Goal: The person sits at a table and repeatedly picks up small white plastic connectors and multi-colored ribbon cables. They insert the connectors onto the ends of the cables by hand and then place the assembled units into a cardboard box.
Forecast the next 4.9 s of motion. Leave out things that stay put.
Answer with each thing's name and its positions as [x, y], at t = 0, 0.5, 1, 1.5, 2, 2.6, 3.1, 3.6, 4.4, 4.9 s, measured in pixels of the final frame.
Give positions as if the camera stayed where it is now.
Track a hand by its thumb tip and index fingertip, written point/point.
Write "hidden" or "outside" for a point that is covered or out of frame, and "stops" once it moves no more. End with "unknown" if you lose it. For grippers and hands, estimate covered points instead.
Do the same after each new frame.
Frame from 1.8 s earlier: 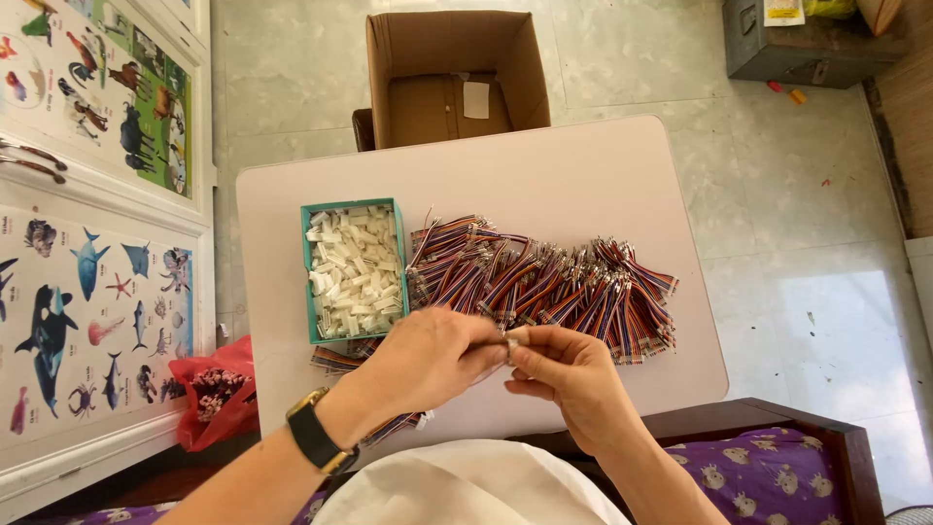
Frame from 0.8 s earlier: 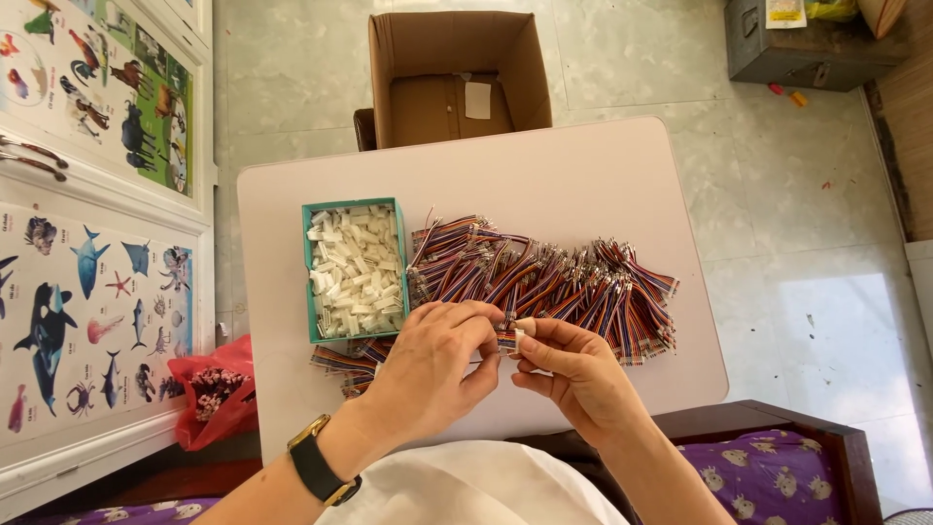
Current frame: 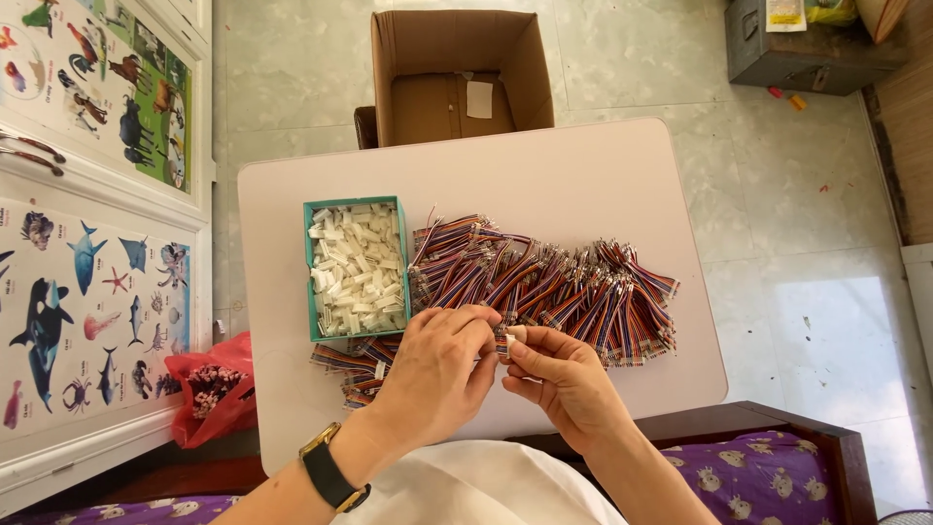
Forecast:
multicolored ribbon cable: [500, 346] [449, 360] [415, 373] hidden hidden hidden hidden hidden hidden hidden
multicolored ribbon cable: hidden hidden hidden hidden hidden hidden [485, 310] [507, 318] [516, 387] [489, 387]
handful of white connectors: hidden hidden hidden hidden hidden [524, 298] [544, 330] [561, 359] [579, 376] [583, 353]
white plastic connector: [510, 344] [466, 357] hidden hidden hidden hidden hidden hidden hidden hidden
left hand: [488, 358]/[487, 356] [448, 380]/[445, 378] [410, 415]/[418, 376] [417, 404]/[395, 372] [364, 339]/[347, 327] [450, 328]/[425, 316] [484, 347]/[481, 352] [522, 361]/[534, 361] [544, 374]/[551, 379] [524, 355]/[536, 365]
right hand: [522, 348]/[512, 335] [472, 365]/[463, 352] [373, 327]/[361, 276] [372, 313]/[371, 288] [379, 289]/[362, 279] [529, 281]/[509, 277] [497, 335]/[496, 355] [524, 356]/[524, 364] [559, 329]/[531, 340] [538, 336]/[522, 337]

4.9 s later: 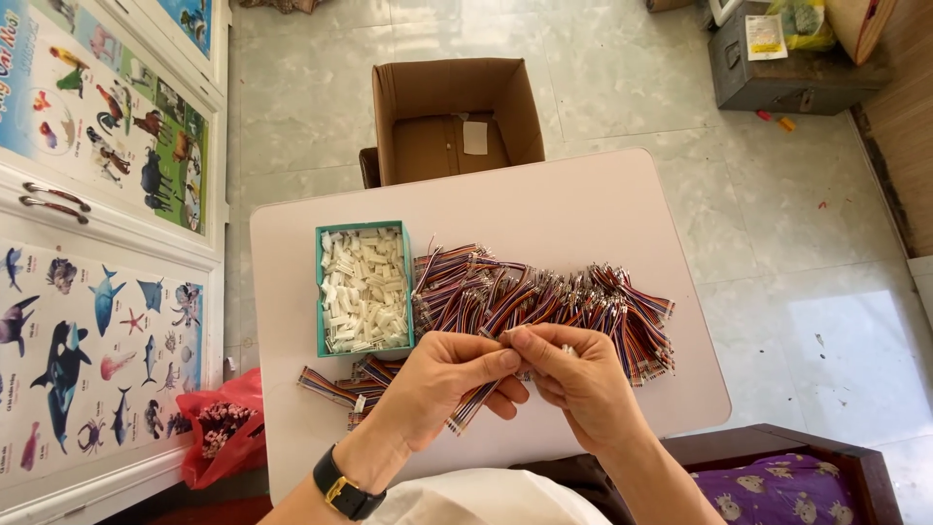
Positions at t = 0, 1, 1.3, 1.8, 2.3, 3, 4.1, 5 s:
multicolored ribbon cable: [480, 389] [492, 411] [466, 414] [462, 402] [465, 397] [489, 366] hidden hidden
handful of white connectors: [569, 354] [559, 394] [575, 397] [574, 406] [577, 392] [562, 376] [537, 375] hidden
white plastic connector: hidden [508, 394] [523, 382] [522, 381] [518, 376] [514, 366] hidden hidden
left hand: [509, 356]/[523, 366] [513, 437]/[516, 445] [506, 411]/[509, 421] [501, 392]/[505, 408] [503, 393]/[498, 403] [497, 380]/[490, 401] [477, 330]/[473, 333] [511, 329]/[523, 327]
right hand: [526, 340]/[511, 342] [520, 389]/[499, 386] [535, 377]/[514, 371] [536, 379]/[516, 373] [533, 373]/[513, 364] [520, 374]/[513, 363] [525, 345]/[509, 345] [517, 373]/[514, 382]

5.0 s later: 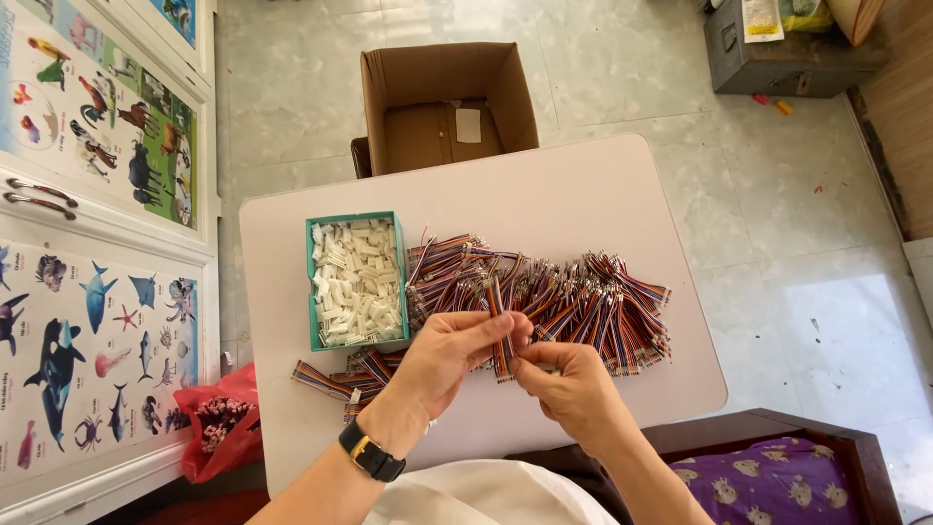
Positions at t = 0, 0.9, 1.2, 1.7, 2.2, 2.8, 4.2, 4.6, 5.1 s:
multicolored ribbon cable: [499, 328] [483, 373] [473, 385] [481, 396] [458, 398] [459, 392] [465, 376] [487, 368] [489, 369]
handful of white connectors: hidden [564, 360] [559, 373] [558, 403] [564, 396] [567, 394] hidden hidden hidden
white plastic connector: hidden hidden [514, 348] [517, 361] [520, 375] [516, 371] [515, 358] [514, 358] [509, 365]
left hand: [506, 324]/[518, 321] [504, 338]/[519, 340] [505, 370]/[513, 368] [515, 386]/[525, 389] [499, 392]/[500, 407] [499, 392]/[492, 404] [493, 364]/[493, 383] [500, 359]/[502, 382] [496, 376]/[487, 402]
right hand: [514, 367]/[510, 376] [557, 302]/[505, 309] [536, 352]/[517, 327] [528, 373]/[513, 380] [535, 366]/[512, 361] [528, 368]/[513, 362] [523, 359]/[516, 353] [523, 356]/[513, 354] [519, 366]/[509, 355]

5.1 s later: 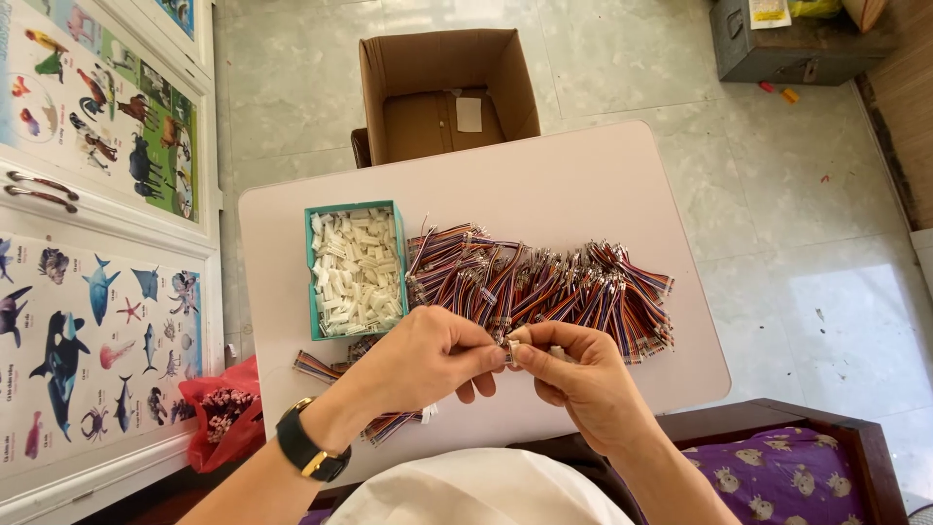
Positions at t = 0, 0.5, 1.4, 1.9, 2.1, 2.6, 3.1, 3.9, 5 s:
multicolored ribbon cable: hidden hidden [510, 277] [528, 281] [518, 303] [507, 367] [498, 381] [476, 383] [454, 379]
handful of white connectors: hidden [545, 351] hidden hidden hidden hidden hidden [556, 379] [565, 381]
white plastic connector: hidden hidden hidden hidden hidden hidden hidden [548, 341] [519, 356]
left hand: [501, 363]/[491, 388] [486, 360]/[483, 384] [490, 274]/[482, 287] [527, 306]/[530, 297] [529, 317]/[539, 314] [538, 342]/[549, 353] [534, 352]/[544, 364] [509, 374]/[515, 385] [497, 362]/[499, 380]
right hand: [523, 353]/[513, 343] [508, 355]/[499, 343] [525, 311]/[511, 306] [527, 320]/[517, 327] [510, 350]/[504, 370] [552, 321]/[536, 324] [539, 327]/[524, 324] [530, 354]/[525, 339] [533, 354]/[515, 340]

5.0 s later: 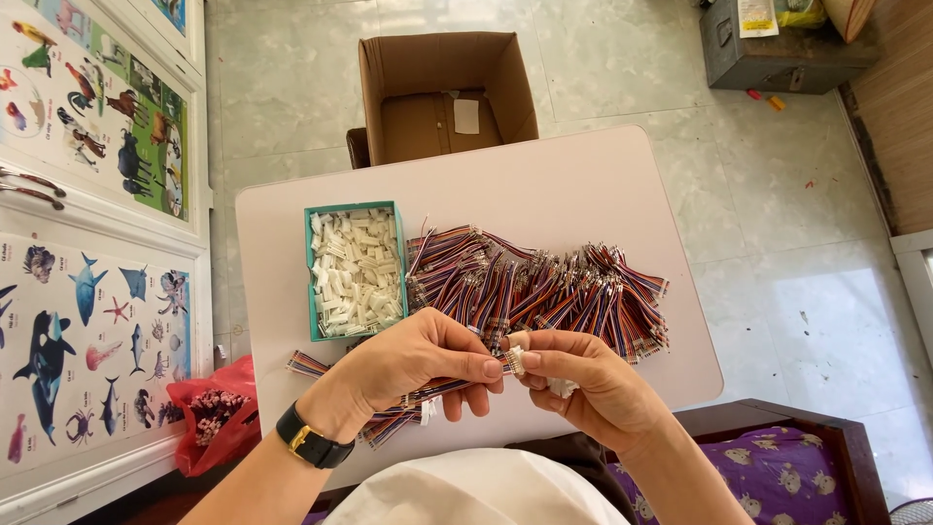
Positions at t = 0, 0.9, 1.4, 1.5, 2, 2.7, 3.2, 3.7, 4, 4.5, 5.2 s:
multicolored ribbon cable: [452, 384] [449, 383] [457, 381] [457, 378] [488, 364] [481, 355] [496, 345] [420, 361] hidden hidden hidden
multicolored ribbon cable: [504, 244] [504, 244] [504, 244] [504, 244] [504, 244] [504, 244] [504, 244] [504, 244] [515, 237] [510, 226] [515, 284]
handful of white connectors: [561, 385] [565, 386] [567, 388] [565, 384] [552, 364] [545, 366] [555, 385] hidden hidden hidden hidden
left hand: [496, 367]/[498, 385] [498, 374]/[495, 386] [501, 374]/[494, 388] [497, 373]/[491, 387] [490, 371]/[483, 393] [488, 364]/[482, 387] [491, 353]/[489, 348] [423, 370]/[415, 362] [482, 230]/[492, 227] [481, 209]/[474, 213] [519, 314]/[535, 306]
right hand: [530, 358]/[512, 344] [529, 356]/[511, 344] [525, 361]/[513, 350] [522, 362]/[513, 353] [518, 363]/[510, 350] [506, 366]/[500, 356] [519, 346]/[515, 337] [529, 321]/[518, 334] [512, 319]/[503, 334] [511, 307]/[492, 307] [523, 318]/[507, 318]

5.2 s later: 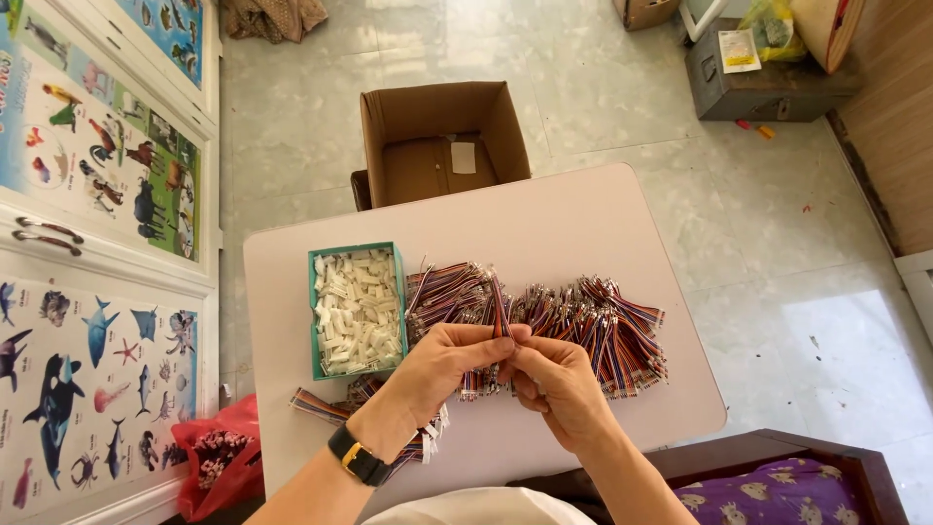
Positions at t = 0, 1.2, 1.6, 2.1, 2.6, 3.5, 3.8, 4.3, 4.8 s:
multicolored ribbon cable: [500, 318] [486, 407] [487, 414] [489, 414] [481, 412] [472, 413] [467, 419] [454, 420] [458, 415]
handful of white connectors: hidden [555, 392] [558, 393] [562, 393] [558, 399] [551, 408] [536, 412] [560, 413] [562, 415]
left hand: [509, 345]/[525, 336] [511, 392]/[521, 394] [517, 396]/[523, 404] [517, 399]/[525, 406] [507, 377]/[525, 388] [501, 394]/[512, 407] [507, 404]/[515, 418] [495, 406]/[498, 424] [497, 403]/[494, 422]
right hand: [516, 348]/[501, 349] [521, 351]/[518, 373] [523, 346]/[515, 370] [530, 353]/[529, 372] [525, 350]/[508, 361] [532, 360]/[519, 369] [515, 371]/[501, 378] [530, 389]/[518, 380] [525, 390]/[517, 385]

